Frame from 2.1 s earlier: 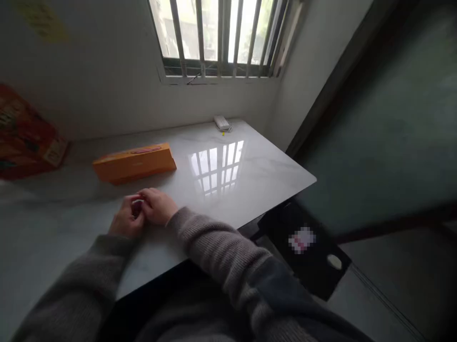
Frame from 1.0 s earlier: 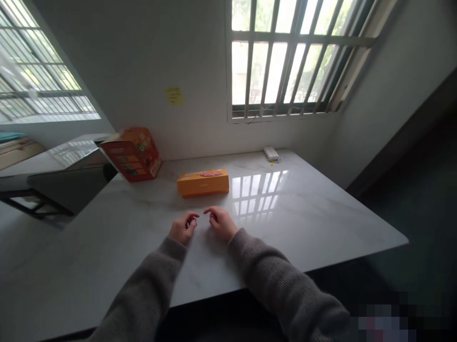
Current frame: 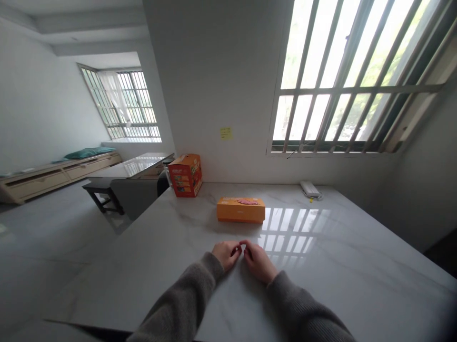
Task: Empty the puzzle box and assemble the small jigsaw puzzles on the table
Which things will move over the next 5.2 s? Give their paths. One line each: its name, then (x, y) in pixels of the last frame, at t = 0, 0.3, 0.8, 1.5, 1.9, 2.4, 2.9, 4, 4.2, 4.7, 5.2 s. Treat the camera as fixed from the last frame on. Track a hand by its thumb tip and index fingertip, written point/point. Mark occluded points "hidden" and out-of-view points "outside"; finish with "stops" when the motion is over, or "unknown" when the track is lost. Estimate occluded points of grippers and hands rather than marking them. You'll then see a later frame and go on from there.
long orange puzzle box: (241, 210) (241, 210) (241, 210) (240, 208) (241, 206) (241, 222) (240, 236) stops
small stack of multicolored puzzle pieces: hidden hidden hidden hidden hidden hidden hidden (257, 226) (260, 223) (251, 230) (246, 232)
left hand: (240, 250)/(241, 253) (240, 251)/(240, 254) (225, 233)/(226, 227) (221, 198)/(224, 195) (224, 191)/(226, 196) (221, 205)/(220, 203) (221, 221)/(222, 215) (239, 239)/(245, 233) (239, 236)/(242, 234) (235, 231)/(238, 233) (242, 228)/(241, 226)
right hand: (246, 251)/(239, 247) (245, 254)/(238, 248) (256, 241)/(253, 227) (263, 202)/(260, 195) (257, 200)/(257, 193) (260, 214)/(260, 206) (266, 224)/(261, 221) (261, 221)/(258, 225) (266, 217)/(264, 219) (257, 227)/(255, 225) (251, 230)/(248, 225)

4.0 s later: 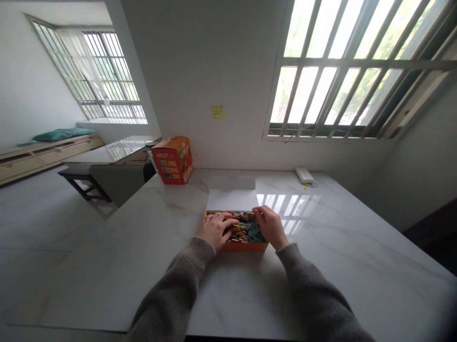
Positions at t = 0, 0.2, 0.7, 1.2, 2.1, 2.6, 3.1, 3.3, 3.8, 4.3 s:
long orange puzzle box: (236, 230) (236, 230) (236, 230) (236, 230) (231, 228) (236, 215) stops
small stack of multicolored puzzle pieces: (251, 216) (254, 214) (245, 221) (240, 224) (196, 216) (246, 251) (240, 259) (240, 259) (240, 259) hidden
pink and yellow puzzle pieces: hidden hidden hidden hidden hidden (252, 203) (244, 253) (245, 255) (245, 255) hidden
green-topped bunch of puzzle pieces: hidden hidden hidden hidden hidden hidden hidden hidden (234, 198) (241, 256)
left hand: (232, 229)/(239, 222) (232, 227)/(235, 224) (228, 222)/(230, 223) (235, 219)/(234, 216) (204, 214)/(204, 213) (247, 251)/(242, 248) (221, 225)/(224, 217) (224, 211)/(228, 202) (234, 198)/(237, 195) (235, 239)/(241, 232)
right hand: (255, 211)/(252, 214) (261, 207)/(259, 209) (252, 218)/(249, 215) (245, 221)/(242, 216) (247, 218)/(246, 219) (258, 204)/(257, 207) (253, 241)/(252, 243) (259, 231)/(253, 230) (265, 223)/(258, 218) (246, 217)/(242, 213)

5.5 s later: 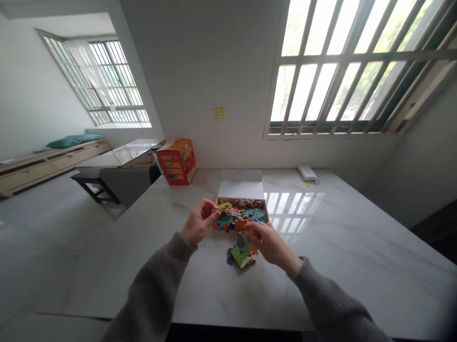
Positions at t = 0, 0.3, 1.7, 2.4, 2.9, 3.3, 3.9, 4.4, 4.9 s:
teal and yellow puzzle pieces: (244, 241) (239, 259) stops
turquoise and red puzzle pieces: (224, 215) (226, 245) (223, 248) hidden hidden hidden hidden hidden hidden
handful of mixed puzzle pieces: hidden hidden (240, 207) (232, 234) (232, 238) (236, 242) (236, 242) hidden hidden
handful of teal puzzle pieces: hidden hidden hidden hidden hidden hidden (251, 216) (237, 225) (238, 239)
left hand: (221, 213)/(214, 211) (224, 237)/(220, 235) (227, 205)/(228, 203) (240, 241)/(236, 229) (228, 228)/(228, 229) (223, 231)/(223, 226) (222, 229)/(226, 224) (239, 237)/(231, 211) (230, 240)/(232, 227)
right hand: (250, 232)/(245, 230) (252, 228)/(247, 227) (254, 208)/(250, 203) (246, 232)/(240, 222) (246, 231)/(243, 227) (249, 233)/(244, 228) (256, 221)/(253, 212) (244, 215)/(244, 213) (249, 219)/(244, 214)

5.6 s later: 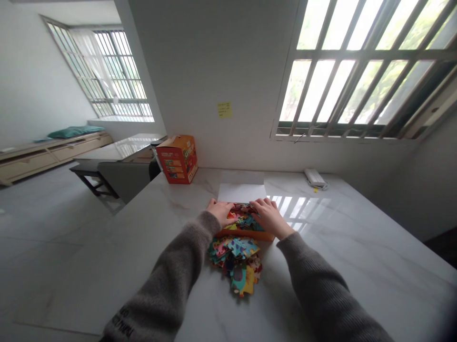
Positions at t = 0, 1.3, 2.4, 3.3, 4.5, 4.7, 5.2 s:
handful of mixed puzzle pieces: (240, 213) (240, 218) (243, 235) (240, 248) (240, 248) (240, 248) hidden
handful of pink and purple puzzle pieces: hidden hidden hidden hidden (248, 215) (251, 222) (244, 232)
left hand: (237, 219)/(234, 210) (229, 207)/(234, 200) (237, 227)/(239, 220) (205, 247)/(207, 235) (241, 217)/(239, 209) (240, 213)/(237, 212) (236, 246)/(250, 238)
right hand: (253, 212)/(250, 205) (254, 216)/(254, 213) (260, 230)/(258, 216) (279, 244)/(280, 239) (262, 214)/(258, 211) (264, 234)/(260, 221) (259, 242)/(250, 228)

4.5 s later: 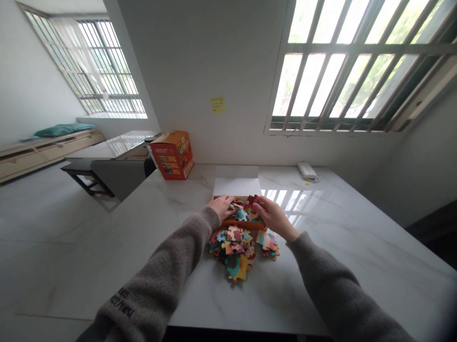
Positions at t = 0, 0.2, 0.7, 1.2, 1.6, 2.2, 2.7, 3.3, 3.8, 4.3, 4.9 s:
handful of pink and purple puzzle pieces: (243, 207) (245, 214) (238, 222) (235, 236) (238, 239) (238, 239) (238, 239) hidden hidden hidden hidden
handful of orange and teal puzzle pieces: hidden hidden hidden hidden hidden (234, 208) (246, 193) (239, 231) (238, 234) hidden hidden
handful of mixed puzzle pieces: hidden hidden hidden hidden hidden hidden hidden hidden (249, 212) (249, 210) (225, 226)
left hand: (236, 209)/(235, 203) (234, 206)/(232, 205) (231, 235)/(243, 228) (216, 227)/(214, 223) (193, 228)/(199, 225) (208, 231)/(215, 221) (208, 232)/(214, 221) (245, 261)/(248, 233) (246, 268)/(255, 243) (230, 240)/(232, 226) (221, 228)/(220, 214)
right hand: (255, 205)/(252, 203) (257, 224)/(254, 212) (252, 231)/(243, 218) (246, 234)/(242, 228) (254, 219)/(248, 219) (234, 218)/(233, 203) (245, 199)/(247, 192) (247, 231)/(241, 222) (252, 222)/(246, 204) (249, 213)/(246, 203) (234, 244)/(229, 226)

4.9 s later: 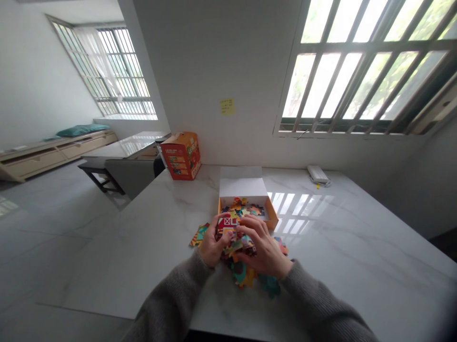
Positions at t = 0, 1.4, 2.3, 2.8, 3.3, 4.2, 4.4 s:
handful of mixed puzzle pieces: (232, 228) (242, 238) hidden hidden hidden hidden hidden
handful of lime green puzzle pieces: hidden hidden (233, 198) (232, 239) (215, 255) stops
left hand: (229, 230)/(227, 216) (240, 217)/(243, 203) (233, 198)/(230, 192) (239, 227)/(237, 221) (229, 221)/(233, 214) stops
right hand: (241, 247)/(237, 229) (269, 218)/(266, 221) (268, 219)/(264, 219) (270, 214)/(263, 210) (245, 199)/(241, 197) (242, 217)/(240, 203) (240, 214)/(241, 208)

